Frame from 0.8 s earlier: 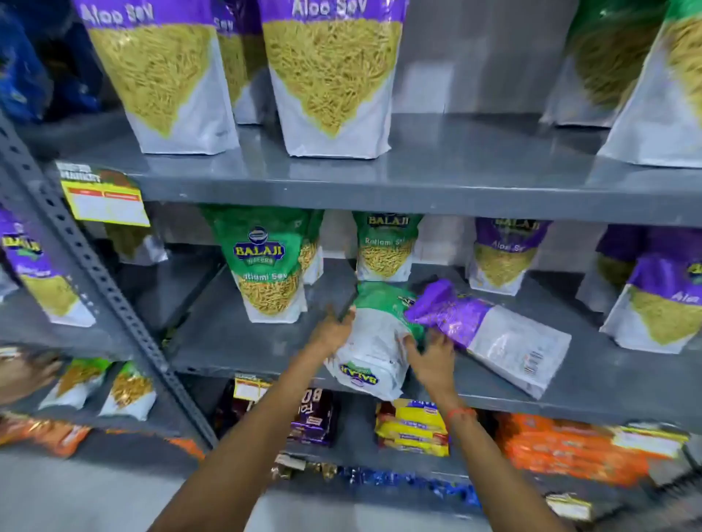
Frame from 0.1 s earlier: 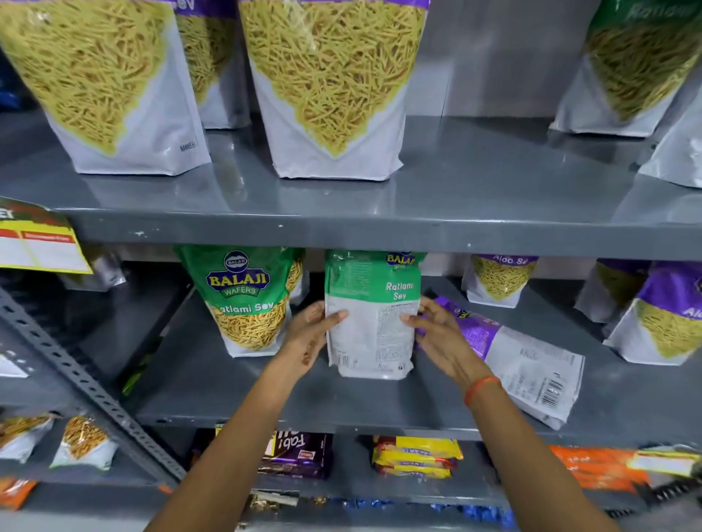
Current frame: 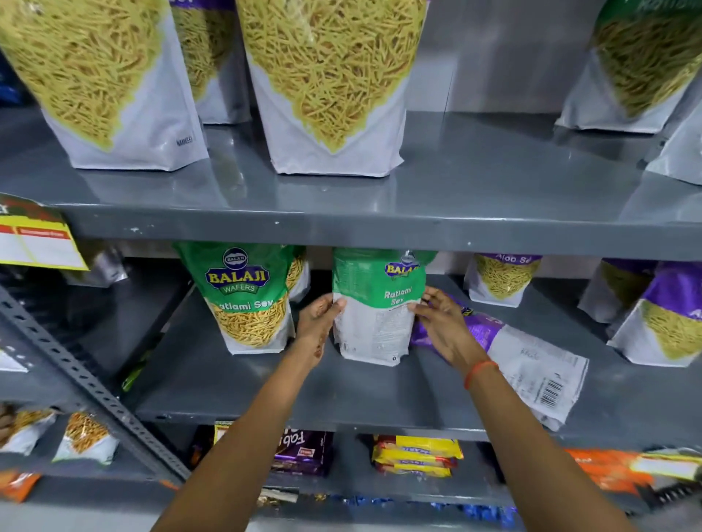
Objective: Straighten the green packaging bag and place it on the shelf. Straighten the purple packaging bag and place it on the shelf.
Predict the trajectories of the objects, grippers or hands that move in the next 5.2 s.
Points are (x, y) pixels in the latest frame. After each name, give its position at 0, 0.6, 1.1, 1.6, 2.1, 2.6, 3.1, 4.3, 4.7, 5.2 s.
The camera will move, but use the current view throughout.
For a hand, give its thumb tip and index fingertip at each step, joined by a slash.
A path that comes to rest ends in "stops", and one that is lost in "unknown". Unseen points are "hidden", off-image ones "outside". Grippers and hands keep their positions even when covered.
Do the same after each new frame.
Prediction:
purple Balaji Aloo Sev bag: (516, 360) (516, 360) (516, 360) (516, 360) (524, 358) (557, 312) (562, 311) (534, 302) stops
purple Balaji Aloo Sev bag: (667, 316) (667, 316) (667, 316) (667, 316) (667, 316) (667, 316) (667, 316) (667, 316) (671, 304) outside
left hand: (345, 309)/(348, 300) (397, 333)/(367, 314) (352, 299)/(360, 302) (379, 328)/(338, 314) (486, 368)/(498, 370) (511, 308)/(521, 305) (597, 350)/(544, 325) (666, 342)/(614, 298) (673, 356)/(651, 328) outside/(701, 386)
right hand: (408, 313)/(411, 294) (384, 356)/(383, 341) (400, 335)/(411, 295) (434, 326)/(452, 288) (538, 331)/(545, 355) (576, 311)/(577, 305) (559, 358)/(556, 354) (673, 330)/(684, 302) outside/(701, 337) outside

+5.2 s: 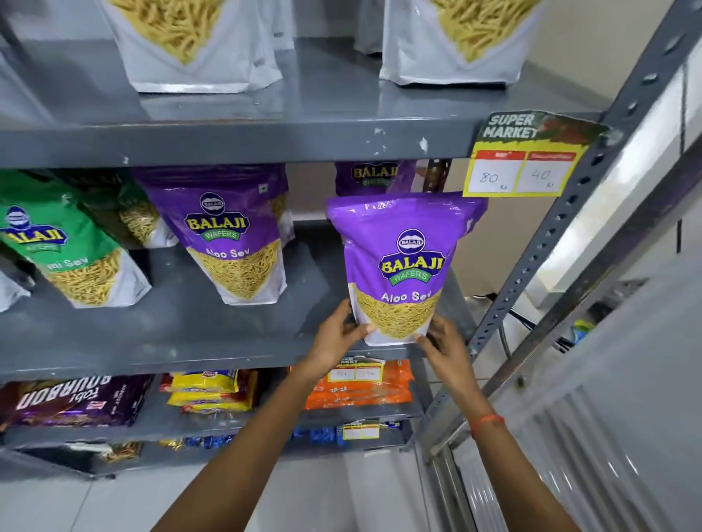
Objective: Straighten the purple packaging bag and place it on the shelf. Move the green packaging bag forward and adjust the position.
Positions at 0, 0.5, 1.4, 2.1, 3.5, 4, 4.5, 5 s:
green Balaji Ratlami Sev bag: (57, 243) (57, 243) (57, 243) (57, 243) (62, 294) outside stops
purple Balaji Aloo Sev bag: (225, 235) (225, 235) (245, 279) (211, 280) stops
green Balaji Ratlami Sev bag: (9, 283) (9, 283) (9, 283) (9, 283) (9, 283) (9, 283) outside outside
left hand: (373, 327)/(367, 300) (331, 313)/(297, 272) (225, 349)/(213, 332) (176, 320)/(146, 276) (31, 365)/(40, 336) outside outside outside
right hand: (412, 335)/(421, 316) (360, 329)/(362, 305) (270, 344)/(275, 318) (187, 310)/(223, 270) (51, 360)/(96, 323) outside outside outside

